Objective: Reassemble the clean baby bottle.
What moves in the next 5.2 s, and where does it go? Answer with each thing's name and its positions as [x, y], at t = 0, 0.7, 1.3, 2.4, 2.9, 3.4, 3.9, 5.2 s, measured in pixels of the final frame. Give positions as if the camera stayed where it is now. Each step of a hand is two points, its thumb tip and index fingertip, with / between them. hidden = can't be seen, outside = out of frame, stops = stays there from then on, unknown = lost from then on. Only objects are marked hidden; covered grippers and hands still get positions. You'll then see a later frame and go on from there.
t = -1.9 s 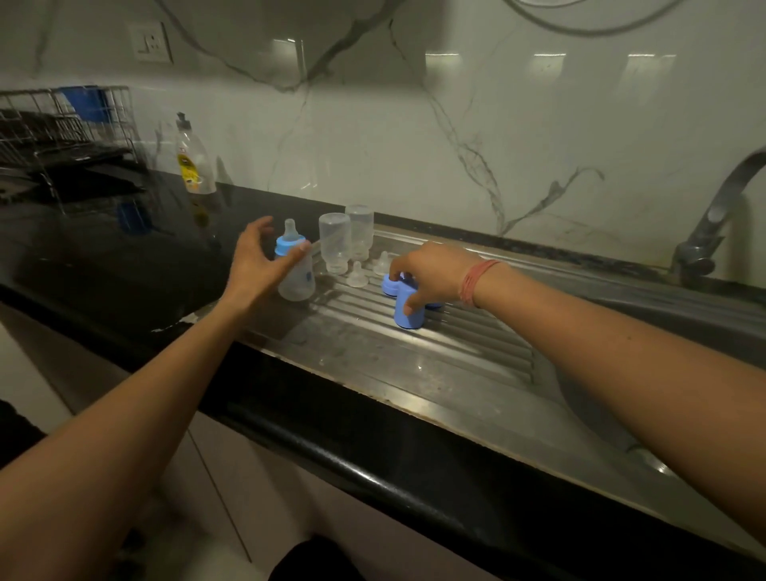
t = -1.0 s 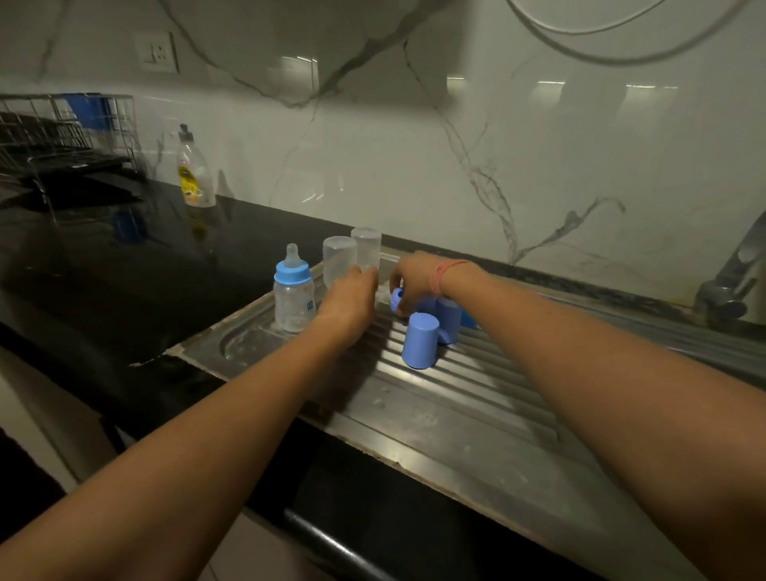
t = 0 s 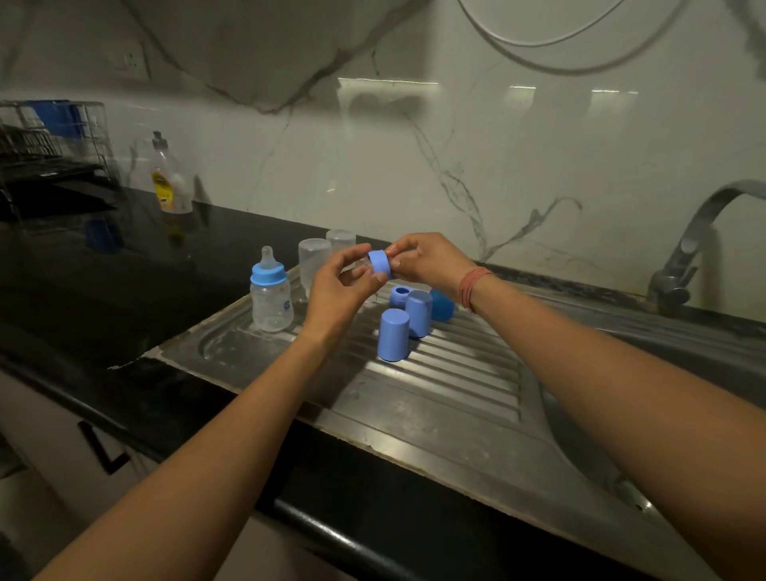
slim clear bottle body: [312, 261] [312, 261] [312, 261] [319, 284] [341, 272] [364, 258] [359, 264] [360, 268]
periwinkle screw ring: [379, 264] [376, 261] [377, 271] [397, 258] [397, 263] [408, 249] [398, 247] [399, 261]
clear silicone nipple: [365, 267] [394, 261] [380, 273] [416, 258] [417, 262] [430, 250] [421, 242] hidden
left hand: [383, 274]/[369, 248] [386, 265]/[379, 245] [371, 267]/[372, 256] [342, 257]/[334, 233] [338, 264]/[339, 229] [355, 253]/[336, 238] [343, 245]/[353, 261] [333, 247]/[354, 263]
right hand: [391, 261]/[386, 258] [392, 265]/[385, 260] [385, 267]/[377, 259] [397, 273]/[399, 249] [399, 276]/[400, 251] [412, 267]/[412, 234] [407, 266]/[402, 228] [387, 249]/[399, 244]

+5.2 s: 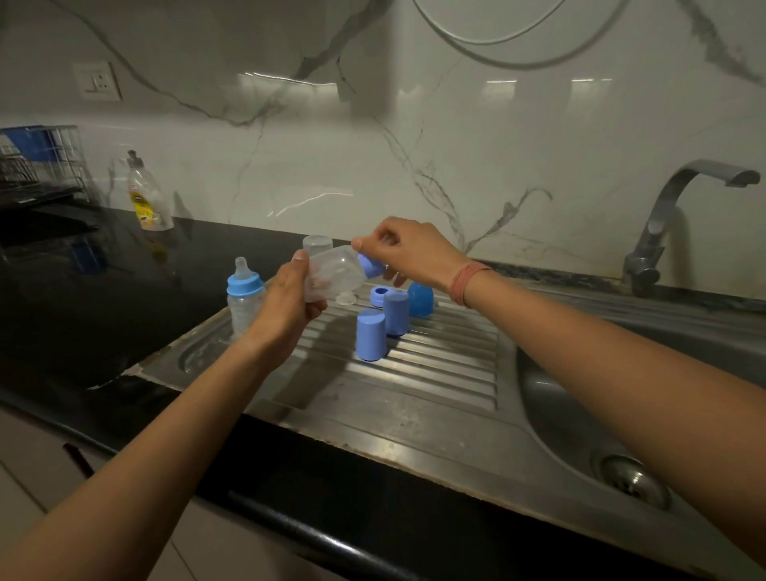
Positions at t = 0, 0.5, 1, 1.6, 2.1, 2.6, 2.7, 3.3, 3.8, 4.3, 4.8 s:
slim clear bottle body: [333, 272] [330, 272] [327, 268] [339, 265] [316, 276] [289, 290] [287, 290] [294, 291] stops
periwinkle screw ring: [370, 262] [366, 256] [369, 248] [350, 238] [319, 257] [289, 258] stops
periwinkle screw ring: [379, 296] [379, 296] [379, 296] [379, 296] [379, 296] [377, 296] [377, 296] [374, 297] [377, 297] [363, 254] [360, 254]
clear silicone nipple: hidden [390, 249] [391, 247] [371, 231] [317, 240] [289, 242] stops
clear silicone nipple: [346, 298] [346, 298] hidden hidden hidden hidden hidden hidden hidden [351, 265] [367, 259]
left hand: [303, 254]/[326, 267] [295, 252]/[324, 265] [352, 291]/[331, 244] [351, 284]/[327, 237] [339, 305]/[346, 301] [331, 307]/[341, 316] [328, 307]/[338, 314] [347, 285]/[354, 271] [352, 282]/[356, 266] [368, 267]/[348, 243] [364, 256]/[352, 245]
right hand: [355, 252]/[368, 246] [356, 262]/[374, 252] [361, 262]/[365, 236] [337, 251]/[352, 233] [317, 264]/[325, 246] [284, 268]/[294, 245] [283, 267]/[295, 243] [380, 297]/[377, 282] [382, 296]/[377, 283] [369, 264]/[369, 241] [366, 260]/[368, 248]

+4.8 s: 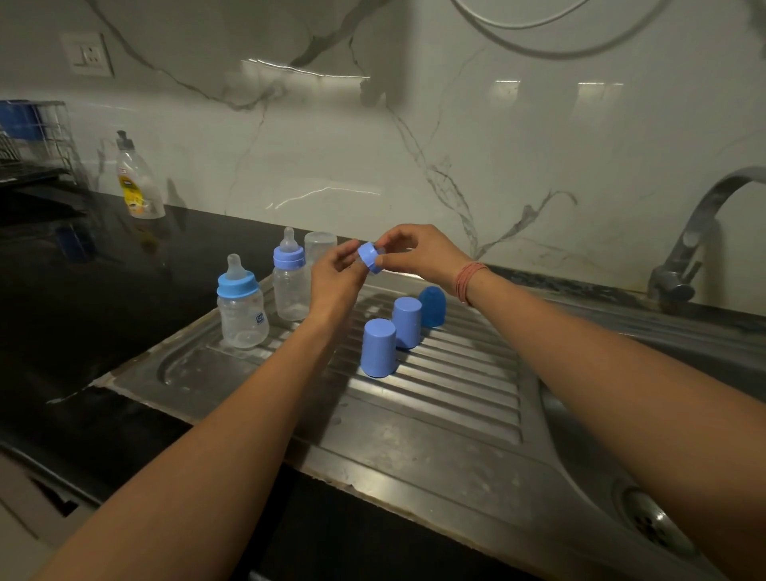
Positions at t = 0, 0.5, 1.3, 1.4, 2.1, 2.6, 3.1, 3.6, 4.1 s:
slim clear bottle body: [320, 248] [320, 248] [320, 248] [320, 248] [320, 248] [320, 248] [320, 248] [330, 271] [394, 217]
periwinkle screw ring: [370, 256] [380, 255] [374, 262] [378, 262] [373, 258] [363, 254] [370, 252] [424, 247] [461, 240]
clear silicone nipple: [377, 262] [394, 256] [373, 262] [376, 263] [389, 256] [390, 256] [391, 257] [434, 250] [470, 246]
left hand: [373, 258]/[359, 245] [386, 263]/[378, 239] [373, 260]/[371, 248] [374, 258]/[374, 248] [366, 254]/[373, 238] [368, 235]/[383, 253] [376, 233]/[388, 244] [354, 248]/[341, 223] [396, 223]/[378, 189]
right hand: [375, 263]/[378, 250] [395, 253]/[391, 253] [379, 265]/[380, 255] [383, 263]/[383, 253] [388, 262]/[383, 249] [377, 252]/[383, 273] [375, 277]/[381, 249] [404, 265]/[418, 235] [438, 255]/[451, 231]

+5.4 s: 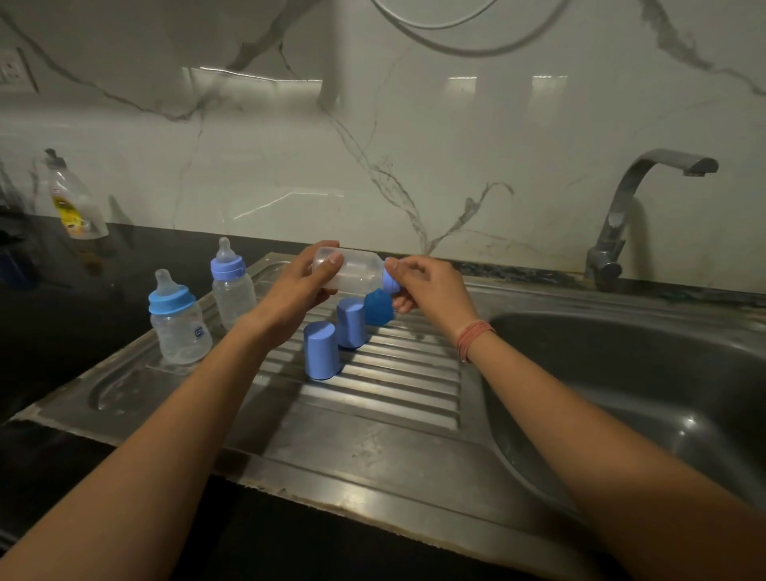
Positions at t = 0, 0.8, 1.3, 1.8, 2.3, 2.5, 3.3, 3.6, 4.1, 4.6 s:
slim clear bottle body: [351, 270] [346, 267] [346, 270] [347, 272] [345, 259] [346, 248] hidden hidden hidden [273, 271]
periwinkle screw ring: [390, 277] [384, 265] [385, 266] [384, 269] [383, 264] [379, 231] [297, 230] [279, 240] stops
clear silicone nipple: hidden [404, 266] [405, 268] [404, 253] [403, 237] [403, 231] [301, 220] [284, 227] [277, 228] [277, 228]
left hand: [336, 255]/[343, 250] [324, 239]/[337, 250] [326, 239]/[335, 249] [328, 239]/[343, 252] [321, 232]/[336, 240] [315, 228]/[337, 236] [293, 237]/[301, 238] [287, 238]/[297, 242] [286, 241]/[295, 244] [198, 317]/[127, 298]
right hand: [388, 264]/[390, 276] [370, 285]/[383, 255] [368, 271]/[386, 260] [363, 270]/[387, 266] [369, 238]/[384, 247] [367, 232]/[376, 233] [297, 231]/[305, 234] [282, 228]/[293, 239] [301, 249]/[302, 230] [335, 357]/[306, 341]

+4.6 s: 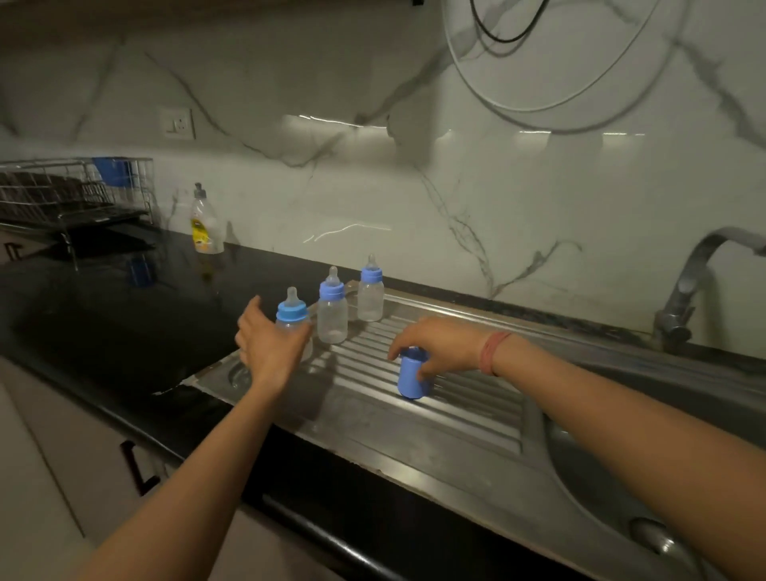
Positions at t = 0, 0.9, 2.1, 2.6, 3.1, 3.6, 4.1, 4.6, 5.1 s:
wide baby bottle with sky-blue collar: [294, 326] [345, 341] [317, 342] [291, 336] stops
slim clear bottle body: [333, 320] [333, 320] [333, 320] [333, 320] [337, 312] [341, 305] [383, 316] [369, 322] [336, 312]
periwinkle screw ring: [332, 290] [332, 290] [332, 290] [332, 290] [332, 290] [337, 288] [391, 303] [376, 311] [335, 299]
periwinkle flat-topped bottle cap: [414, 374] [374, 317] [315, 303] [286, 293] stops
periwinkle flat-topped bottle cap: [427, 350] [427, 350] [427, 350] [427, 350] [427, 351] [421, 295] [403, 285] [381, 293] [334, 277]
left hand: [310, 326]/[260, 304] [364, 357]/[349, 316] [334, 341]/[315, 313] [306, 318]/[286, 307] [368, 318]/[346, 280] [359, 306]/[326, 283] [399, 319]/[387, 283] [378, 325]/[368, 289] [350, 310]/[320, 285]
right hand: [417, 374]/[393, 357] [383, 317]/[368, 298] [311, 323]/[304, 284] [351, 301]/[354, 275] [416, 345]/[421, 334] [421, 301]/[419, 276] [409, 292]/[398, 271] [378, 294]/[381, 278] [392, 271]/[414, 253]

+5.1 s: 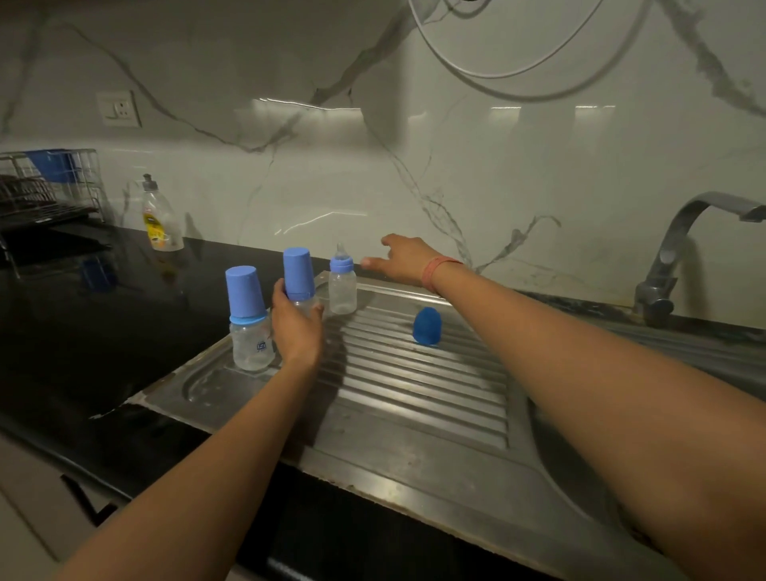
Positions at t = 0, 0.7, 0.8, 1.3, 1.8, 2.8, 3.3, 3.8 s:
slim clear bottle body: [342, 294] [352, 294] [349, 293] [349, 280] [395, 287] [391, 320] [357, 299] [341, 297]
periwinkle screw ring: [341, 265] [345, 265] [345, 265] [342, 265] [401, 270] [384, 294] [354, 275] [338, 274]
clear silicone nipple: [341, 252] [344, 251] [342, 251] [339, 252] [408, 259] hidden hidden hidden
translucent blue dome cap: [427, 326] [429, 326] [427, 327] [423, 302] [432, 243] [389, 272] [355, 254] [337, 254]
left hand: [319, 306]/[284, 280] [366, 320]/[351, 286] [372, 315]/[356, 282] [367, 291]/[322, 268] [399, 298]/[384, 267] [396, 316]/[373, 281] [371, 327]/[364, 309] [372, 326]/[371, 311]
right hand: [361, 261]/[384, 240] [427, 333]/[420, 305] [429, 330]/[418, 304] [418, 308]/[416, 279] [434, 256]/[421, 227] [380, 299]/[385, 254] [348, 280]/[355, 242] [335, 281]/[342, 238]

